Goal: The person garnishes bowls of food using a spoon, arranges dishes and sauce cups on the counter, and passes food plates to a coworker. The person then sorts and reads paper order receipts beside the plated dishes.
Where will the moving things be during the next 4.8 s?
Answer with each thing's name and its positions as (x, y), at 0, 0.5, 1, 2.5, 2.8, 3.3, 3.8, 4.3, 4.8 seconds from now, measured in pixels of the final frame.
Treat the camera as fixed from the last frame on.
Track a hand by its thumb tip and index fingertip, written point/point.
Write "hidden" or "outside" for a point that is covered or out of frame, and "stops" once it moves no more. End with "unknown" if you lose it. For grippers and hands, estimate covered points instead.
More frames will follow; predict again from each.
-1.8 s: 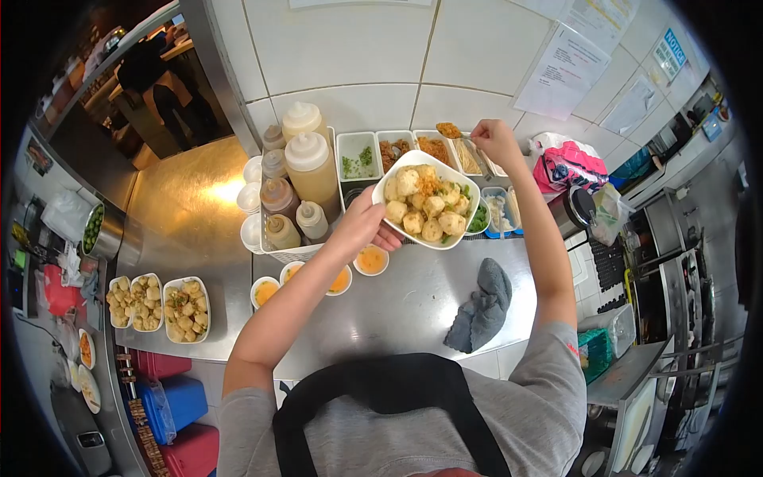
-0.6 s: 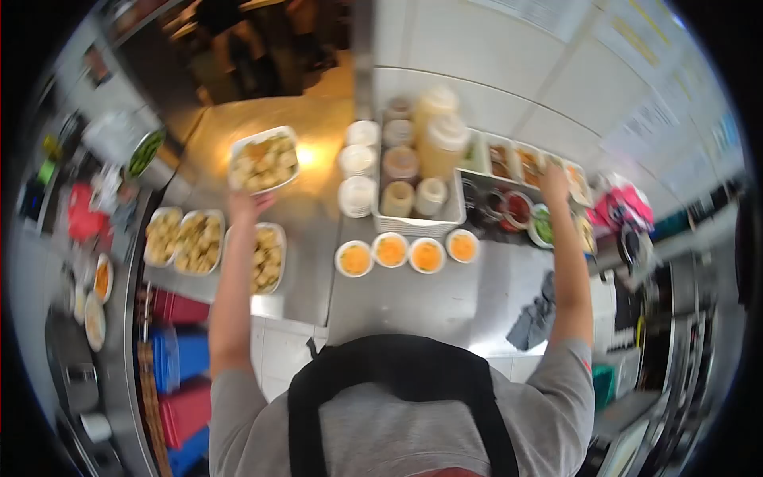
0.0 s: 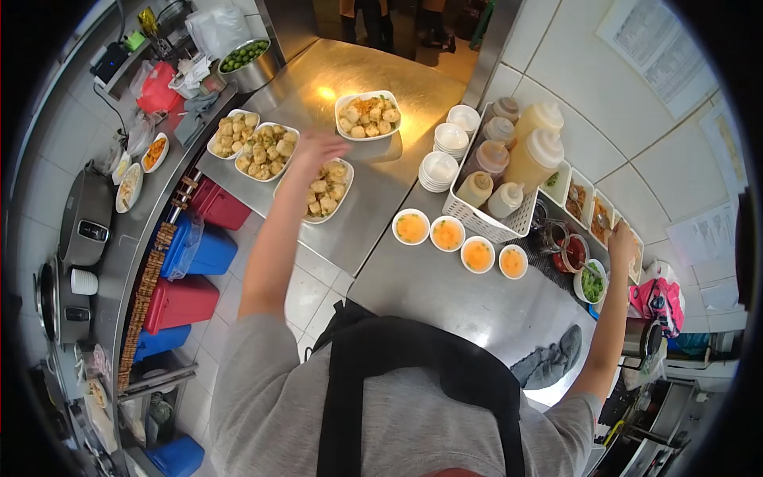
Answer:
white bowl of fried dumplings: (323, 191) (325, 189) (393, 185) (567, 226) (585, 222) (599, 211) (431, 181) (345, 176) (369, 173)
metal spoon: (609, 233) (611, 233) (601, 224) (601, 224) (608, 227) (639, 205) (612, 226) (606, 230) (610, 233)
left hand: (325, 130)/(323, 123) (283, 194)/(291, 193) (316, 180)/(326, 175) (527, 180)/(530, 188) (552, 179)/(554, 188) (573, 173)/(571, 183) (372, 158)/(391, 159) (319, 182)/(329, 181) (245, 161)/(246, 158)
right hand: (615, 228)/(617, 227) (620, 235)/(620, 234) (605, 227)/(604, 225) (607, 226)/(609, 224) (615, 228)/(615, 228) (652, 226)/(653, 220) (614, 223)/(614, 222) (608, 224)/(610, 221) (613, 238)/(613, 239)

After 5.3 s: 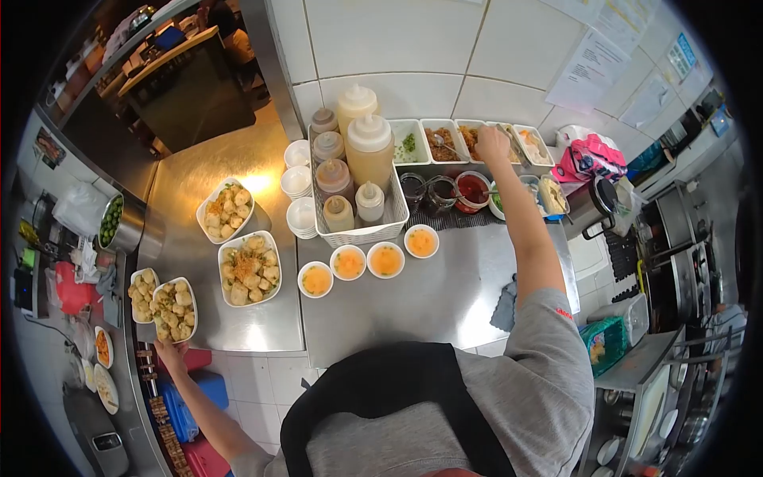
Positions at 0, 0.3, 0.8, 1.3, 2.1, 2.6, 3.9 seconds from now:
white bowl of fried dumplings: (174, 310) (177, 293) (421, 139) (459, 131) (445, 114) (453, 115) (196, 270)
metal spoon: (476, 141) (480, 142) (502, 105) (499, 92) (494, 123) (492, 88) (478, 149)
left hand: (165, 330)/(164, 327) (158, 319)/(154, 306) (380, 129)/(375, 114) (424, 118)/(420, 112) (412, 101)/(407, 97) (419, 103)/(416, 102) (168, 300)/(172, 293)
right hand: (484, 137)/(484, 133) (487, 138)/(489, 136) (514, 106)/(513, 106) (517, 99)/(514, 97) (505, 125)/(504, 124) (509, 90)/(505, 87) (474, 148)/(484, 143)

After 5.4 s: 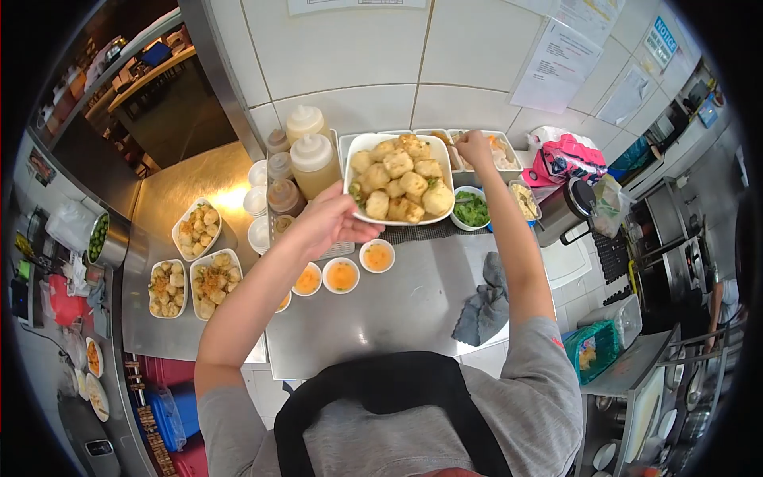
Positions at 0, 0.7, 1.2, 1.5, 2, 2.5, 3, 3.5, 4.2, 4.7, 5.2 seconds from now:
white bowl of fried dumplings: (399, 179) (414, 144) (397, 131) (405, 141) (410, 141) (385, 175) (160, 376) (133, 396) (144, 313) stops
metal spoon: (453, 143) (451, 113) (446, 155) (457, 118) (446, 106) hidden hidden hidden hidden hidden hidden
left hand: (354, 205)/(365, 192) (387, 158)/(391, 156) (370, 148)/(375, 146) (379, 156)/(381, 152) (387, 159)/(390, 152) (331, 218)/(353, 200) (148, 407)/(144, 377) (135, 421)/(120, 399) (131, 336)/(128, 322) (116, 379)/(120, 369) (106, 365)/(100, 358)
right hand: (461, 142)/(460, 142) (466, 117)/(464, 117) (448, 148)/(449, 147) (472, 120)/(471, 119) (464, 110)/(461, 110) (450, 142)/(424, 140) (180, 411)/(161, 362) (147, 405)/(133, 374) (147, 344)/(147, 331) (114, 398)/(102, 382) (80, 359)/(84, 360)

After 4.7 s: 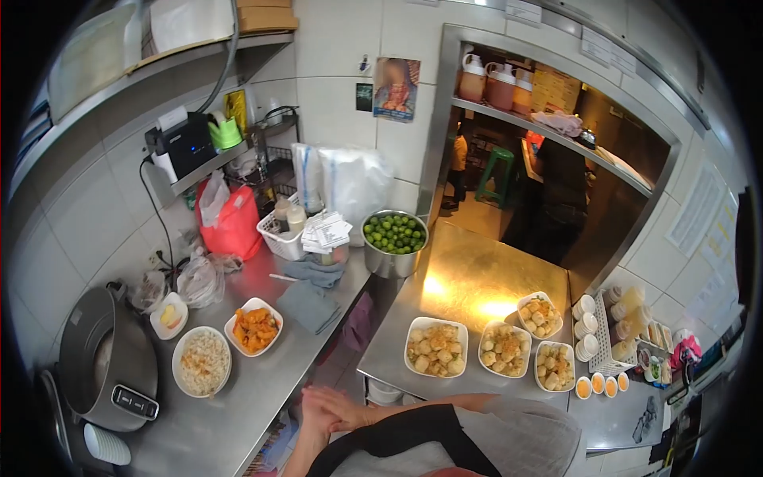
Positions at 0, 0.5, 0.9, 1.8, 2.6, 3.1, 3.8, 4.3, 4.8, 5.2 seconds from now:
left hand: (299, 384)/(317, 377) (331, 371)/(314, 353) (308, 312)/(325, 301) (299, 243)/(303, 239) (312, 242)/(315, 236) (312, 245)/(315, 239) (311, 238)/(312, 230) (322, 241)/(318, 240) stops
right hand: (325, 420)/(310, 388) (334, 348)/(316, 347) (339, 306)/(339, 282) (342, 228)/(347, 220) (342, 231)/(349, 222) (342, 231)/(350, 223) (332, 237)/(325, 219) (336, 218)/(336, 213) stops

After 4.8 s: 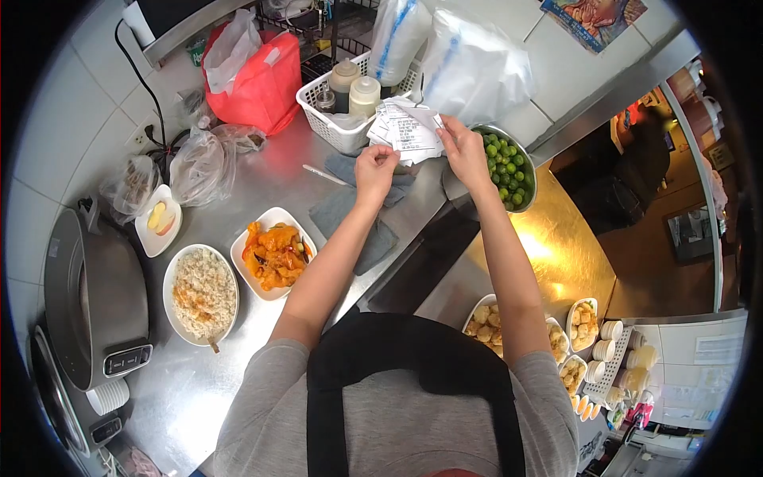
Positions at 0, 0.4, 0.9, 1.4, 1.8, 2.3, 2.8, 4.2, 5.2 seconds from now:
paper order receipts: (409, 130) (406, 131) (405, 131) (403, 132) (402, 132) (403, 132) (419, 129) (436, 153) (424, 142)
left hand: (397, 148)/(394, 150) (395, 149)/(392, 149) (394, 149)/(392, 150) (391, 150)/(390, 149) (391, 150)/(390, 149) (391, 152)/(389, 151) (390, 147)/(391, 139) (403, 144)/(403, 153) (402, 133)/(402, 140)
right hand: (441, 126)/(440, 116) (441, 126)/(439, 115) (442, 126)/(440, 115) (441, 125)/(439, 114) (440, 125)/(439, 114) (440, 127)/(438, 116) (433, 136)/(431, 116) (419, 179)/(421, 163) (424, 278)/(429, 252)

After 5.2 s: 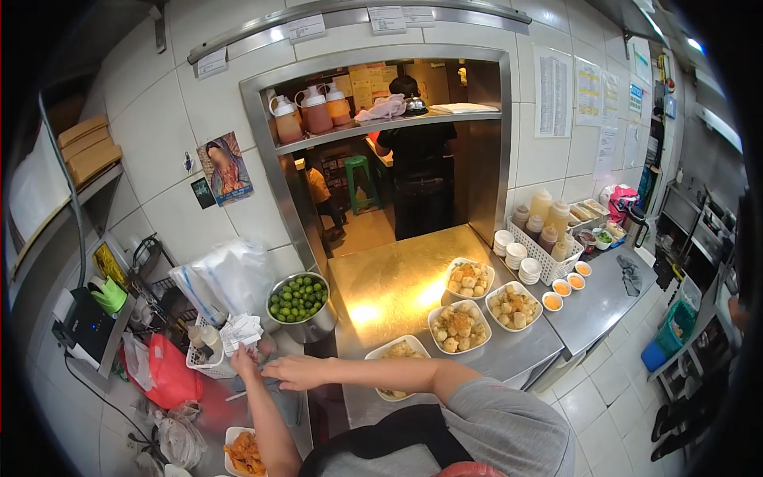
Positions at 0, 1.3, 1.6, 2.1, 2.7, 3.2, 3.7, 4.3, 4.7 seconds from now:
left hand: (238, 338)/(243, 341) (248, 352)/(253, 349) (248, 352)/(252, 350) (248, 352)/(253, 351) (248, 352)/(253, 350) (248, 351)/(253, 348) (245, 352)/(250, 347) stops
right hand: (283, 386)/(268, 372) (257, 344)/(245, 338) (257, 345)/(245, 337) (257, 345)/(245, 337) (258, 345)/(246, 337) (254, 340)/(242, 334) (251, 328)/(233, 324) (255, 341)/(244, 338) (259, 342)/(251, 341)

